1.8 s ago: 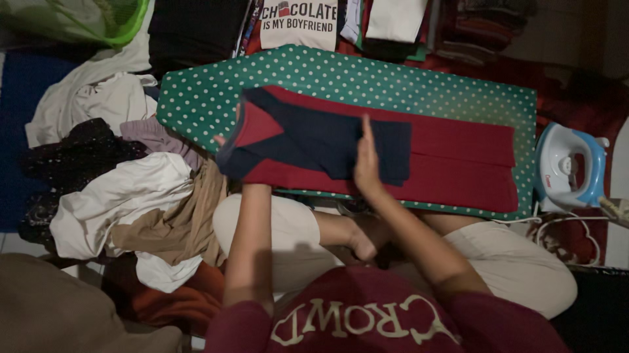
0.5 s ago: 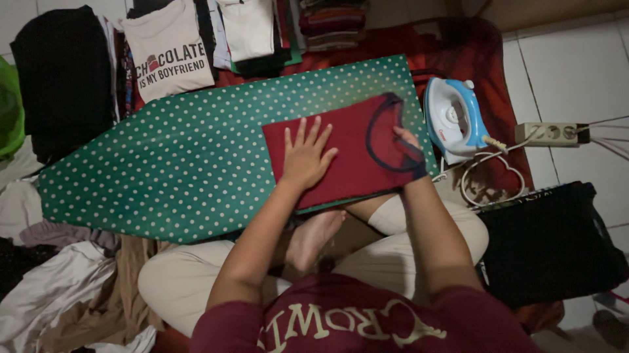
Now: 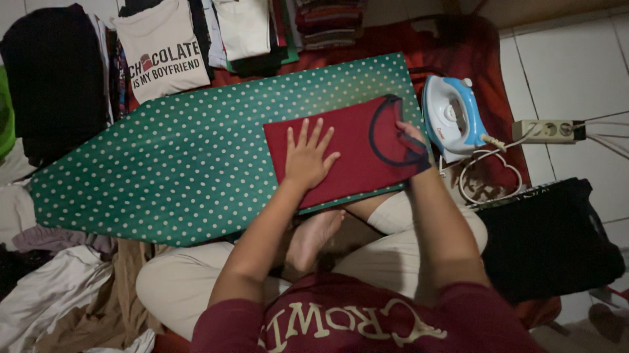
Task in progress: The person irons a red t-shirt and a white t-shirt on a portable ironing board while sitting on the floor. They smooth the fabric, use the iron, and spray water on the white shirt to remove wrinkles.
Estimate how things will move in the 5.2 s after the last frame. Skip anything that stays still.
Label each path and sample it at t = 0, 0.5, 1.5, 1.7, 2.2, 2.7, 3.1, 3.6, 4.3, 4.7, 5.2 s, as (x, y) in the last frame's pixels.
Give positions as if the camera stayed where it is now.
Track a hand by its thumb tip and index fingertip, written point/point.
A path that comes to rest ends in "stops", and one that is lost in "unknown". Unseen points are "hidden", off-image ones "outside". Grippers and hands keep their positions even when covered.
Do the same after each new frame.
red t-shirt with navy trim: (346, 150) (340, 151) (337, 154) (337, 150) (334, 149) (330, 154) (338, 147) (344, 150) stops
blue and white iron: (453, 116) (453, 116) (453, 116) (453, 116) (453, 116) (453, 116) (453, 116) (453, 116) (453, 116) (453, 116) (465, 99)
left hand: (338, 155)/(331, 128) (337, 156)/(329, 127) (278, 122)/(271, 123) (278, 121)/(275, 121) (275, 121)/(267, 124) (301, 175)/(293, 148) (303, 208)/(297, 185) (301, 201)/(305, 188) (314, 186)/(309, 156) (320, 178)/(310, 145) (293, 153)/(286, 131)
right hand: (398, 113)/(386, 114) (409, 142)/(429, 134) (343, 123)/(351, 96) (342, 122)/(350, 95) (341, 122)/(349, 96) (334, 142)/(340, 114) (331, 148)/(331, 122) (332, 150)/(333, 125) (321, 185)/(318, 150) (401, 130)/(416, 105) (466, 86)/(494, 86)

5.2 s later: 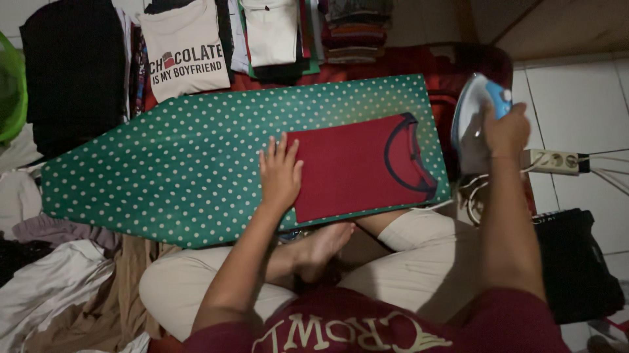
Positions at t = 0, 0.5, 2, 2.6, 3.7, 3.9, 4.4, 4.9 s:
red t-shirt with navy trim: (359, 168) (359, 168) (359, 168) (359, 168) (355, 164) (334, 169) (326, 166) (326, 166)
blue and white iron: (480, 120) (385, 141) (333, 165) (333, 211) (394, 186) (367, 175) (283, 179) (322, 154)
left hand: (304, 163)/(298, 141) (327, 163)/(318, 136) (273, 176)/(250, 154) (271, 172)/(258, 155) (307, 166)/(288, 152) (286, 164)/(266, 152) (228, 160)/(212, 152) (278, 160)/(269, 139)
right hand: (481, 107)/(509, 109) (379, 125)/(401, 117) (330, 171)/(344, 147) (330, 226)/(348, 206) (392, 189)/(412, 174) (363, 174)/(384, 158) (280, 183)/(300, 160) (315, 140)/(336, 124)

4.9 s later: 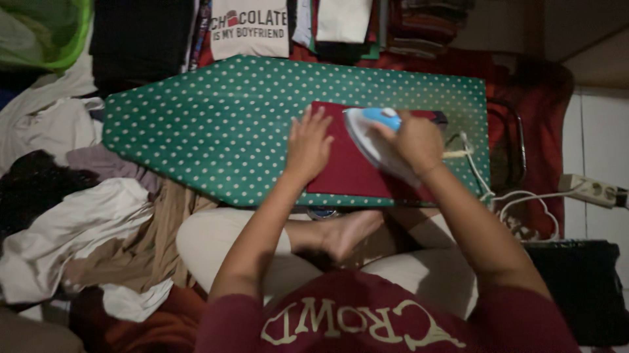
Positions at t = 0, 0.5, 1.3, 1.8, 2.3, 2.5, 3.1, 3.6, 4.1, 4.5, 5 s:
red t-shirt with navy trim: (369, 157) (369, 157) (369, 157) (375, 159) (319, 144) (322, 156) (407, 215) outside outside outside outside
blue and white iron: (381, 140) (411, 149) (436, 143) (470, 138) (430, 182) stops
left hand: (329, 139)/(326, 117) (344, 144)/(340, 116) (341, 143)/(340, 117) (349, 121)/(348, 109) (280, 143)/(271, 137) (283, 164)/(282, 153) (363, 202)/(371, 159) (565, 347)/(596, 332) (501, 318)/(503, 307) (496, 326)/(505, 314) (499, 315)/(516, 307)
right hand: (374, 126)/(397, 115) (412, 138)/(439, 140) (441, 123)/(468, 123) (484, 111)/(511, 110) (382, 159)/(391, 164) (351, 168)/(361, 171) (456, 223)/(461, 183) outside outside outside outside

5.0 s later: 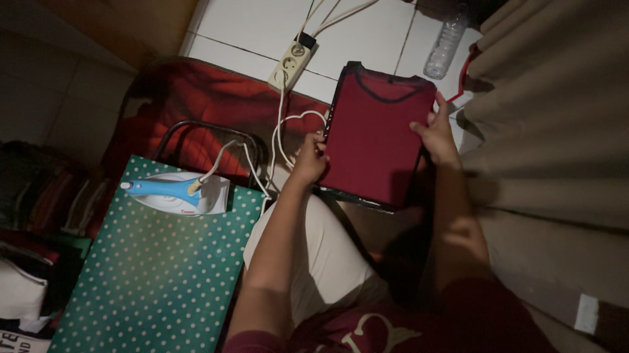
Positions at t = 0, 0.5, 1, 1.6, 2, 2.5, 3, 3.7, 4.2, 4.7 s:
red t-shirt with navy trim: (375, 137) (374, 142) (249, 217) stops
left hand: (327, 158)/(321, 140) (327, 168)/(320, 152) (289, 188)/(280, 171) outside outside outside outside outside outside outside
right hand: (413, 125)/(436, 95) (398, 130)/(417, 103) (316, 163)/(319, 131) outside outside outside outside outside outside outside

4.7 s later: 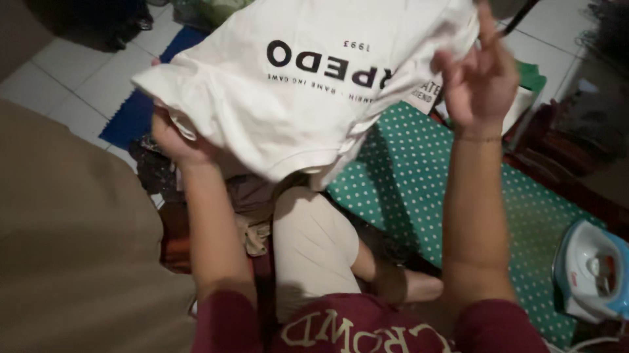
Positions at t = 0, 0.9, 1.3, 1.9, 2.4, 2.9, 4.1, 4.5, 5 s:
white ORPEDO t-shirt: (310, 83) (383, 154) (388, 223) (382, 224) (420, 193) (418, 191) (392, 182) (373, 162) (363, 159)
left hand: (162, 99)/(163, 69) (341, 147)/(327, 140) (391, 181)/(399, 166) (372, 192)/(375, 184) (351, 132)/(352, 126) (343, 112)/(345, 113) (287, 32)/(287, 23) (364, 112)/(376, 104) (435, 127)/(432, 114)
right hand: (491, 39)/(466, 18) (423, 202)/(432, 192) (415, 183)/(408, 153) (416, 228)/(418, 210) (557, 209)/(565, 204) (562, 200)/(555, 197) (554, 254)/(535, 237) (520, 202)/(524, 202) (496, 220)/(496, 238)

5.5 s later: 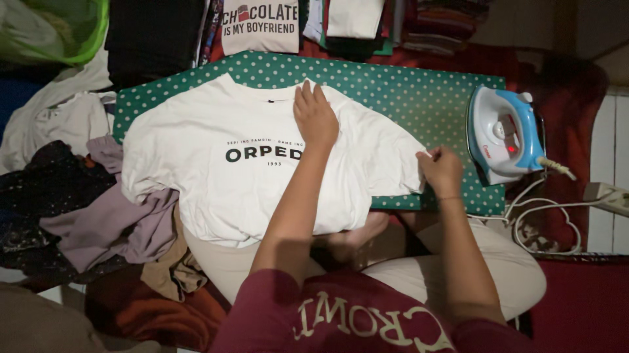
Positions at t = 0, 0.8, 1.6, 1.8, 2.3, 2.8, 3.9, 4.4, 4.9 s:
white ORPEDO t-shirt: (270, 165) (277, 163) (263, 153) (265, 153) (265, 152) (265, 150) (269, 158) (267, 157) (269, 152)
left hand: (327, 102)/(314, 82) (303, 91)/(311, 70) (373, 172)/(369, 159) (372, 179)/(370, 168) (368, 183)/(382, 168) (371, 152)/(372, 148) (352, 89)/(343, 85) (353, 80)/(342, 80) (375, 116)/(361, 87)
right hand: (419, 154)/(433, 158) (442, 143)/(445, 125) (422, 137)/(427, 138) (426, 140)/(431, 141) (423, 147)/(433, 140) (389, 158)/(401, 133) (369, 156)/(362, 130) (369, 155)/(362, 132) (431, 105)/(441, 111)

